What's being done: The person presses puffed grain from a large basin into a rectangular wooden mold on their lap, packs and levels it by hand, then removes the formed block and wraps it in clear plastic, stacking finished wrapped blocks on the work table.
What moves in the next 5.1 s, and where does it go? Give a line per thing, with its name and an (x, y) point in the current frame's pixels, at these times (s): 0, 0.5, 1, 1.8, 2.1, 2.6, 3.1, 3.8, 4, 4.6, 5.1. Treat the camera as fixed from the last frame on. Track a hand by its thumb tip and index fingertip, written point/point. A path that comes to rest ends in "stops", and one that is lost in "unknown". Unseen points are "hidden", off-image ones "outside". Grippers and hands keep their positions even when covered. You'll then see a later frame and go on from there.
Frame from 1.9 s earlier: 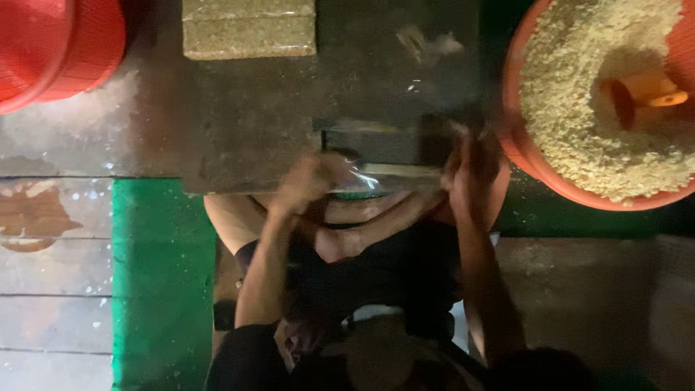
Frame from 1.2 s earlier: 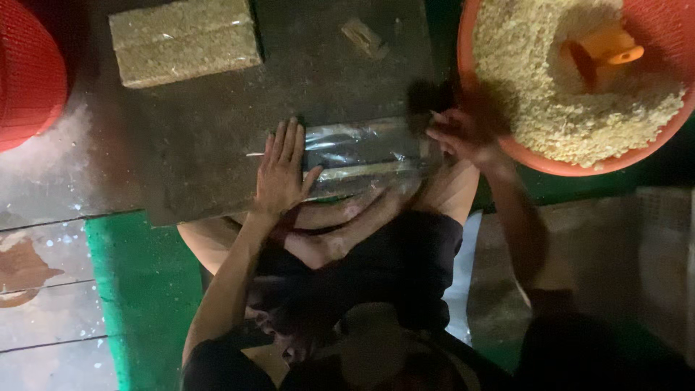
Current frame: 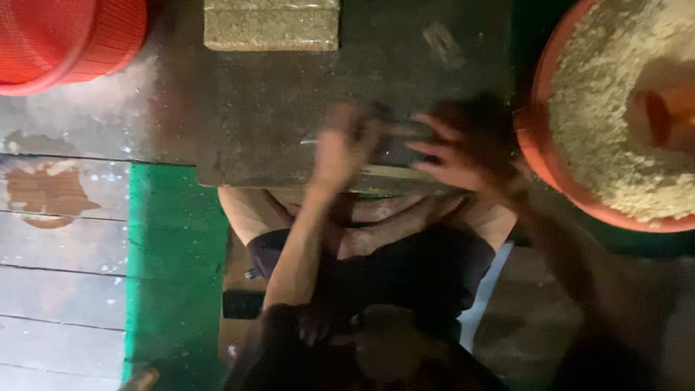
orange plastic scoop: (665, 115) (665, 115) (665, 115) outside (664, 90) outside (484, 108) (365, 115) (361, 119) (451, 130) (502, 111)
clear plastic sheet: (396, 152) (374, 156) (385, 157) (374, 139) (375, 143) (390, 156) (380, 151) hidden hidden hidden hidden
left hand: (378, 133)/(372, 117) (315, 153)/(299, 117) (344, 135)/(348, 133) (417, 161)/(428, 156) (417, 171)/(432, 151) (359, 179)/(365, 170) (365, 183)/(369, 156) (315, 169)/(321, 163) (314, 170)/(318, 163) (355, 132)/(354, 125) (377, 137)/(367, 110)
right hand: (416, 164)/(407, 142) (361, 160)/(348, 131) (349, 155)/(345, 143) (640, 73)/(653, 70) (637, 105)/(645, 104) outside (507, 154)/(512, 170) (389, 138)/(398, 119) (386, 140)/(396, 123) (461, 161)/(484, 144) (500, 155)/(504, 171)

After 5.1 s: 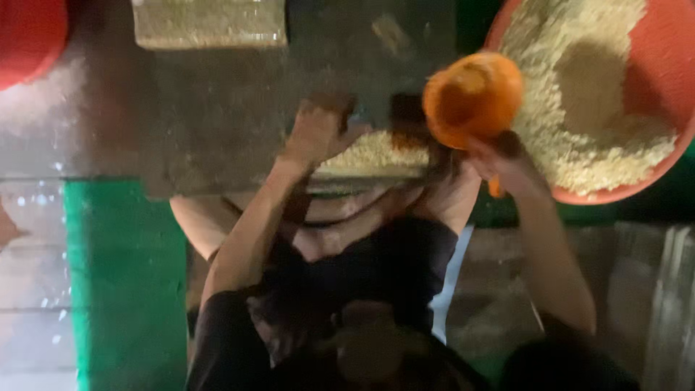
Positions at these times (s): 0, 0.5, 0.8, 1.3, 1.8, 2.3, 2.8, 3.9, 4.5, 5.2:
orange plastic scoop: (474, 101) (597, 93) stops
left hand: (363, 133)/(352, 107) (315, 182)/(311, 120) (311, 166)/(313, 125) (315, 164)/(309, 157) (315, 158)/(307, 147) (391, 137)/(381, 128) (365, 153)/(363, 136) (332, 134)/(323, 119) (323, 171)/(309, 112) (286, 115)/(291, 126)
right hand: (476, 142)/(479, 157) (477, 139)/(459, 134) (394, 155)/(383, 146) (334, 158)/(325, 153) (403, 156)/(395, 157) (412, 162)/(402, 154) (575, 88)/(593, 66) (345, 171)/(368, 127) (346, 175)/(375, 134) (284, 192)/(290, 144)

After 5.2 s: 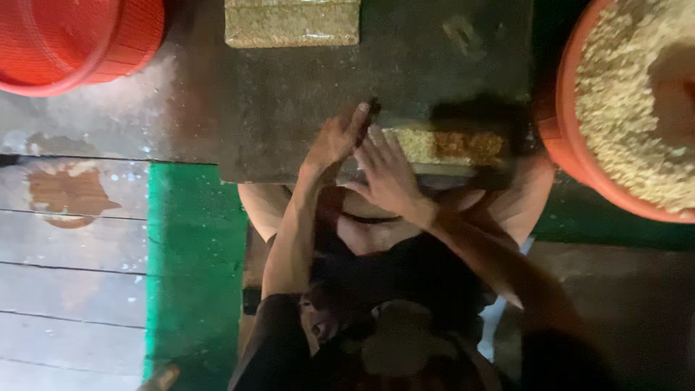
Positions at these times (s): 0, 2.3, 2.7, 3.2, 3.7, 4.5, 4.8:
left hand: (362, 108)/(363, 120) (371, 157)/(369, 142) (421, 198)/(433, 156) (358, 186)/(375, 153) (390, 162)/(387, 141) (368, 157)/(364, 128) (372, 157)/(367, 126)
right hand: (350, 184)/(360, 138) (688, 57)/outside (450, 158)/(455, 139) (456, 188)/(438, 155) (457, 157)/(452, 142) (457, 143)/(476, 92) outside

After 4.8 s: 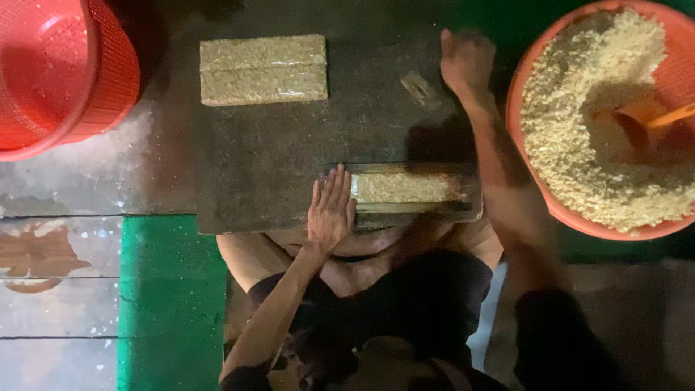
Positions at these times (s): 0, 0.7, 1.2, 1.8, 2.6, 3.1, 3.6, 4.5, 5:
plastic-wrapped grain block: (397, 188) (391, 190) (391, 186) (391, 187) (390, 192) (382, 194) (385, 192) stops
small wooden press block: (420, 90) (420, 90) (420, 90) (420, 90) (420, 90) (420, 90) (420, 90) (420, 90) (408, 183)
small thin metal tool: (443, 33) (391, 186) (343, 176) (353, 186) hidden hidden (444, 185) (440, 31) hidden
left hand: (353, 200)/(346, 172) (363, 206)/(378, 193) (320, 180)/(307, 166) (355, 215)/(367, 199) (434, 215)/(407, 174) (447, 184)/(456, 168) (423, 218)/(434, 194) (363, 217)/(352, 168) (340, 219)/(320, 161)
right hand: (435, 37)/(454, 25) (394, 183)/(395, 178) (348, 174)/(350, 168) (353, 180)/(353, 175) (472, 204)/(472, 201) (437, 236)/(441, 231) (449, 184)/(453, 180) (419, 37)/(438, 34) (398, 197)/(408, 188)

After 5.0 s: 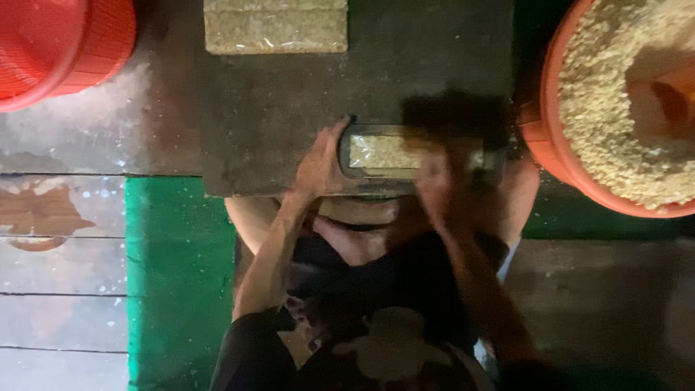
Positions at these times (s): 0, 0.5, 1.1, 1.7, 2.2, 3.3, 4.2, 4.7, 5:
rectangular wooden mold: (417, 153) (411, 155) (321, 99) (277, 81) (285, 110) (405, 157) stops
plastic-wrapped grain block: (413, 152) (413, 152) (321, 95) (274, 70) stops
clear plastic sheet: hidden hidden hidden hidden hidden hidden (411, 242) (395, 211) (411, 181)
small wooden press block: (434, 147) (427, 156) (405, 110) (373, 97) (371, 123) (455, 74) stops
left hand: (362, 182)/(344, 118) (360, 182)/(342, 120) (272, 130)/(248, 108) (218, 126)/(176, 96) (232, 148)/(217, 129) (492, 284)/(498, 275) (392, 213)/(389, 205) (404, 166)/(399, 151) (402, 171)/(399, 160)
right hand: (423, 161)/(434, 151) (421, 163)/(428, 149) (409, 106)/(405, 86) (378, 108)/(379, 109) (384, 109)/(392, 102) (508, 284)/(530, 260) (440, 220)/(446, 202) (440, 196)/(430, 185) (459, 136)/(447, 130)

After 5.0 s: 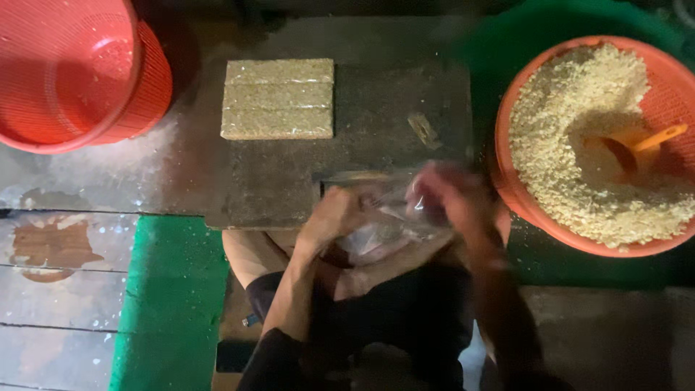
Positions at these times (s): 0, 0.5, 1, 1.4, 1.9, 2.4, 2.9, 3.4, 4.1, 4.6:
orange plastic scoop: (628, 152) (628, 152) (628, 152) (628, 152) (628, 152) (628, 152) (628, 152) (624, 157) (618, 164) (595, 158)
clear plastic sheet: (386, 215) (419, 151) (413, 175) (382, 210) (388, 204) (370, 197) (370, 198) (368, 200) (370, 217) (365, 218)
left hand: (377, 205)/(375, 198) (366, 190)/(368, 187) (341, 206)/(343, 200) (320, 203)/(303, 183) (338, 215)/(334, 186) (399, 204)/(398, 203) (315, 162)/(307, 151) (311, 199)/(281, 175) (336, 217)/(328, 215) (310, 229)/(306, 225)
right hand: (422, 177)/(416, 174) (429, 164)/(424, 167) (443, 188)/(441, 195) (472, 195)/(476, 193) (447, 196)/(451, 174) (448, 201)/(433, 196) (364, 197)/(348, 183) (346, 205)/(334, 183) (606, 128)/(610, 128) (590, 172)/(592, 180)

